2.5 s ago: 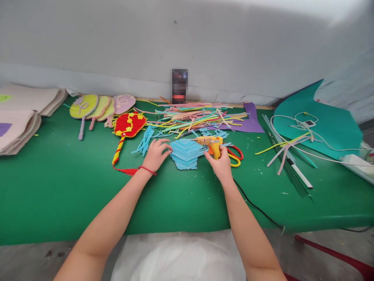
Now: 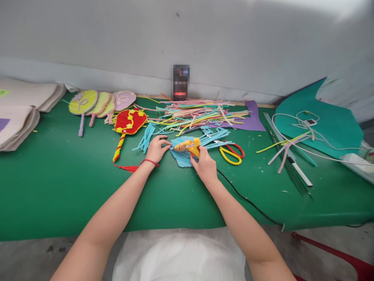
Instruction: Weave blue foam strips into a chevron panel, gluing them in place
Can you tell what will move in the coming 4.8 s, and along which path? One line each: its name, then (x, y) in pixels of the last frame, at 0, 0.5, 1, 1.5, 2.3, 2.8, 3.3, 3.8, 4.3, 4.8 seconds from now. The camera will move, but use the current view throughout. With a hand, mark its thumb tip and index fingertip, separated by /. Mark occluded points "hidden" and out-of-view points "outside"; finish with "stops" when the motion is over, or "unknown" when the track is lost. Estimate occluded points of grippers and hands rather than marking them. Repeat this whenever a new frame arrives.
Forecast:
yellow hot glue gun: (191, 146) (192, 147) (195, 148) (196, 148) (197, 148) (199, 150) (203, 154) (207, 156) (210, 157) (214, 157)
right hand: (193, 155)/(196, 148) (195, 157)/(198, 149) (197, 159)/(201, 151) (199, 159)/(202, 150) (201, 158)/(203, 151) (202, 160)/(205, 153) (206, 165)/(209, 158) (209, 167)/(213, 160) (211, 168)/(215, 161) (215, 169)/(219, 162)

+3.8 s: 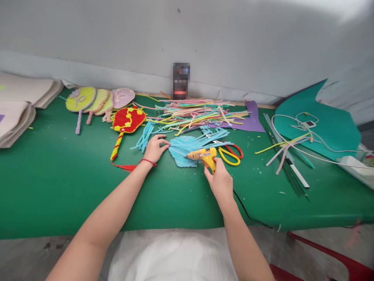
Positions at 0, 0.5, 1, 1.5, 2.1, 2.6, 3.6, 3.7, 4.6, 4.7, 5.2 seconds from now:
yellow hot glue gun: (206, 156) (209, 157) (213, 157) (216, 157) (219, 157) (220, 157) (237, 155) (250, 152) (256, 154) stops
right hand: (207, 167)/(211, 161) (210, 169)/(214, 162) (214, 170)/(218, 162) (216, 169)/(221, 162) (218, 169)/(223, 162) (220, 169)/(225, 162) (230, 165)/(240, 160) (240, 160)/(252, 156) (207, 142)/(205, 144) (206, 145)/(204, 147) (207, 146)/(208, 147)

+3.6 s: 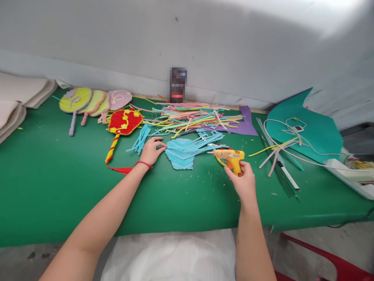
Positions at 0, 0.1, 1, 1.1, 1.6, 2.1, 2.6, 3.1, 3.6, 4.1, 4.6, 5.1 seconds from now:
yellow hot glue gun: (232, 158) (244, 154) (250, 157) stops
left hand: (165, 148)/(166, 147) (165, 148)/(166, 147) (167, 148)/(168, 149) (167, 148)/(169, 148) (169, 151)/(170, 152) (168, 154)/(170, 155) (168, 154)/(169, 155) (167, 152)/(171, 151) (185, 178)/(179, 158) (181, 174)/(177, 158) stops
right hand: (225, 167)/(235, 162) (235, 162)/(246, 159) (204, 145)/(201, 146) (202, 148)/(200, 149) (203, 148)/(204, 150) (200, 150)/(203, 150) stops

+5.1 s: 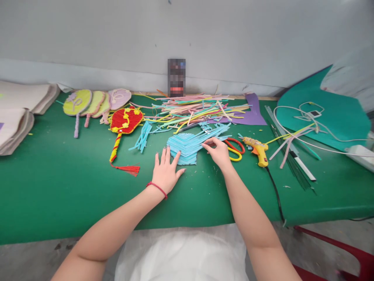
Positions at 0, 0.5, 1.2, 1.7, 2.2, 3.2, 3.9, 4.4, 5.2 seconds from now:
left hand: (185, 169)/(180, 152) (186, 173)/(184, 155) (188, 172)/(187, 156) unknown
right hand: (201, 143)/(204, 146) (202, 142)/(205, 145) (203, 144)/(204, 146) (202, 145)/(203, 147) (202, 143)/(203, 145) (189, 151)/(186, 152) stops

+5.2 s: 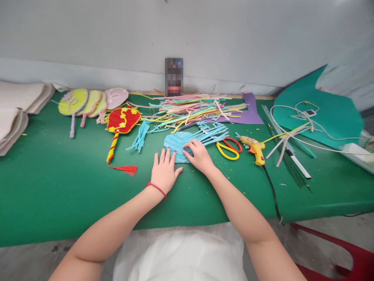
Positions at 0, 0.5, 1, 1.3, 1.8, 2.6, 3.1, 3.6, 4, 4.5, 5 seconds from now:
left hand: (182, 167)/(175, 153) (182, 165)/(178, 152) (182, 166)/(177, 151) (181, 166)/(177, 151) (181, 164)/(177, 149) (183, 167)/(177, 150) (182, 166)/(176, 150) (179, 161)/(171, 146) (178, 159)/(169, 145) (178, 160)/(173, 146) (185, 168)/(183, 152)
right hand: (184, 151)/(183, 149) (184, 152)/(183, 149) (184, 152)/(183, 149) (184, 152)/(183, 149) (184, 152)/(183, 149) (186, 152)/(183, 149) (186, 152)/(184, 149) (186, 152)/(183, 149) (186, 152)/(183, 149) (184, 153)/(183, 149) (200, 143)/(198, 144)

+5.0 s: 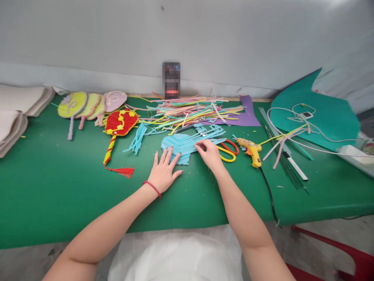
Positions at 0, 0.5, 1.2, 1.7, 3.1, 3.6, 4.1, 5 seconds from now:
right hand: (196, 145)/(195, 146) (192, 151)/(191, 151) (190, 150)/(191, 151) (179, 155)/(177, 147) (178, 157)/(178, 147) (182, 151)/(178, 146) (194, 146)/(192, 142) (191, 148)/(190, 142)

